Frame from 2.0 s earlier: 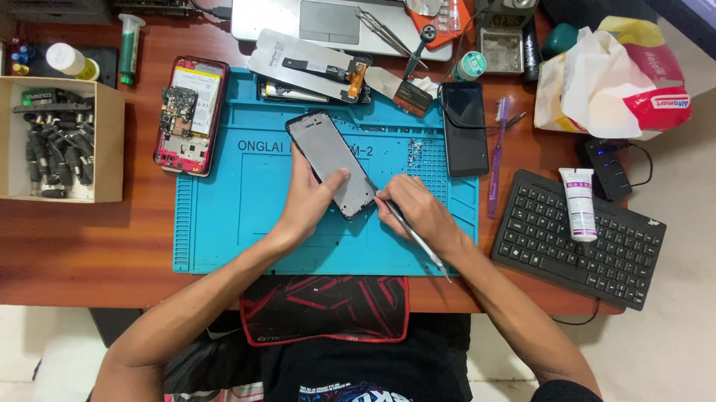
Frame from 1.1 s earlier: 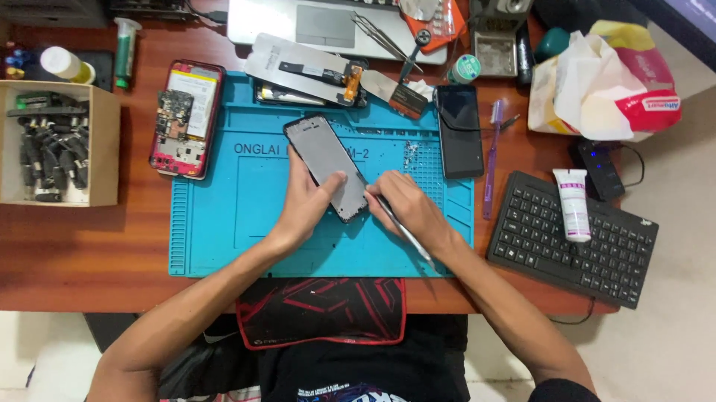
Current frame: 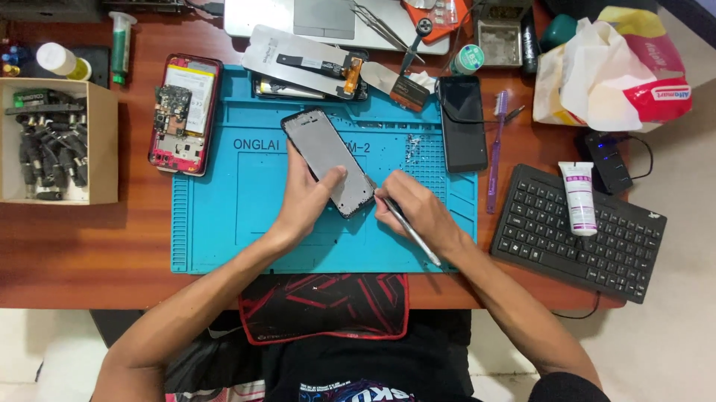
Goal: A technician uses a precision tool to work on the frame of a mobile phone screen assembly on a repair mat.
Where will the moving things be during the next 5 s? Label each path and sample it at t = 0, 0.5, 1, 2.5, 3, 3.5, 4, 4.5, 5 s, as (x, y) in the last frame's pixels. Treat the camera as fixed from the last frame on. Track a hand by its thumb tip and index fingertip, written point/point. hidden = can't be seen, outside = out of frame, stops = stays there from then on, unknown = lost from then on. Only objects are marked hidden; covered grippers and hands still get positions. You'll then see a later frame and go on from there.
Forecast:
silver precision knife: (406, 226) (408, 222) (407, 222) (407, 219) (402, 215) (397, 215) (401, 223) (411, 216) (410, 217)
right hand: (377, 202)/(380, 202) (375, 196)/(377, 196) (378, 194)/(380, 192) (369, 189)/(372, 190) (369, 189)/(373, 187) (365, 187)/(372, 186) (371, 192)/(376, 190) stops

